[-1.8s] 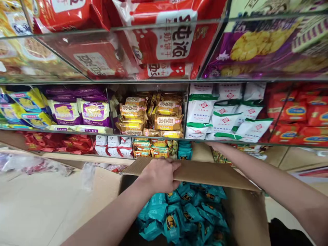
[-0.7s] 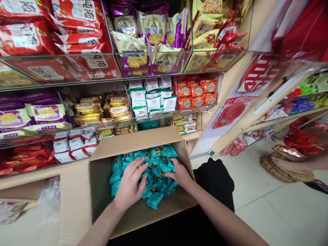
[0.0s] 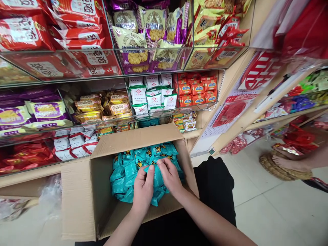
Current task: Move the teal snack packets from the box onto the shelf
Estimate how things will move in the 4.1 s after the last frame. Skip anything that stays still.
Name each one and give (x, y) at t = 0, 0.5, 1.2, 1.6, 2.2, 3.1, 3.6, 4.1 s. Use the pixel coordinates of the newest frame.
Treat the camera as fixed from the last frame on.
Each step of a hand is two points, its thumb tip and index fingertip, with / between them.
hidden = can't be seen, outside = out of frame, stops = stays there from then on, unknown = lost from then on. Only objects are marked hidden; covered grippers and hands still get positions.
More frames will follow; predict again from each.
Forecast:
teal snack packet: (155, 175) (155, 173) (156, 169) (151, 170) (153, 173) (153, 178) (153, 181) (150, 170)
left hand: (153, 168)/(154, 170) (148, 166)/(149, 174) (144, 165)/(155, 167) (150, 167)/(139, 156) (144, 163)/(144, 169) (137, 168)/(140, 175) (151, 172)/(152, 162) (142, 159)/(143, 164)
right hand: (159, 163)/(160, 169) (162, 160)/(162, 168) (168, 160)/(165, 165) (163, 157)/(160, 161) (165, 159)/(164, 167) (167, 160)/(166, 171) (156, 167)/(162, 176) (150, 178)/(150, 169)

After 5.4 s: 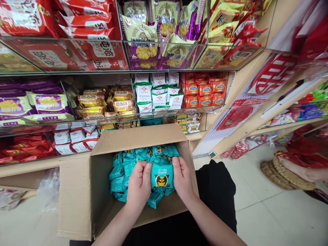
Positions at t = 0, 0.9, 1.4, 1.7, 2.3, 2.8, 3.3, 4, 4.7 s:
open cardboard box: (141, 176) (141, 177) (144, 172) (144, 172) (143, 178) (142, 183) (141, 180) stops
teal snack packet: (161, 177) (161, 126) (160, 125) (159, 125) (157, 123) (157, 123) hidden hidden hidden
left hand: (151, 164)/(151, 170) (146, 150)/(148, 139) (143, 150)/(146, 140) (143, 150)/(146, 140) (145, 149)/(146, 139) (147, 150)/(145, 139) (146, 179)/(148, 165) (150, 168)/(153, 164) (148, 166)/(153, 165)
right hand: (176, 159)/(175, 168) (165, 127)/(163, 125) unknown

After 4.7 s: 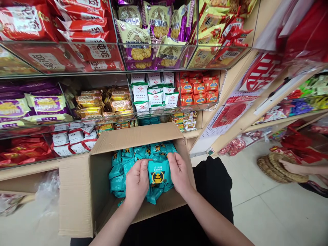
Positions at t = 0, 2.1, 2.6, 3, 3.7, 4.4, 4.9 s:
open cardboard box: (139, 175) (139, 167) (140, 170) (139, 179) (141, 172) stops
teal snack packet: (159, 174) hidden (156, 123) (156, 123) hidden hidden hidden
teal snack packet: hidden hidden hidden hidden (171, 166) (161, 166) (163, 162)
left hand: (146, 161)/(151, 161) (148, 150)/(149, 138) (147, 148)/(149, 137) (148, 147)/(149, 136) (148, 177)/(157, 164) (152, 157)/(153, 168) (151, 153)/(155, 156)

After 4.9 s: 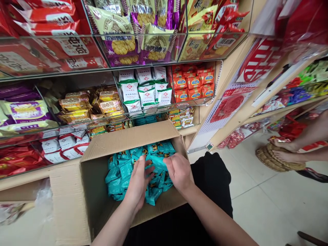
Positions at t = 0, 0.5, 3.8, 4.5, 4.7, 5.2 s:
teal snack packet: (158, 165) (146, 173) hidden (151, 124) stops
left hand: (144, 156)/(150, 159) (140, 157)/(144, 151) (143, 150)/(145, 137) stops
right hand: (163, 161)/(167, 169) (153, 171)/(154, 166) unknown

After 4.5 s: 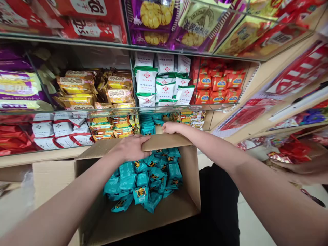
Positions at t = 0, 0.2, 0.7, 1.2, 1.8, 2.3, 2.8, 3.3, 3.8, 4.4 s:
open cardboard box: (138, 188) (139, 184) (138, 178) (135, 185) (143, 198) stops
teal snack packet: hidden hidden hidden hidden (167, 151) (157, 187) (162, 186) (163, 181) (164, 181) (177, 157)
left hand: (152, 153)/(152, 136) (149, 152)/(151, 137) (149, 152)/(150, 137) (149, 153)/(150, 136) (148, 167)/(155, 150) (146, 179)/(150, 178) (146, 174)/(147, 181) (142, 173)/(147, 171) (166, 187)/(168, 179) (158, 163)/(157, 140)
right hand: (164, 132)/(164, 132) (161, 132)/(162, 130) (161, 127)/(163, 128) (160, 163)/(162, 166) (172, 155)/(168, 152) (167, 174)/(162, 180) (181, 170)/(176, 183) (186, 165)/(172, 172) (164, 189)/(166, 161) (182, 159)/(181, 151)

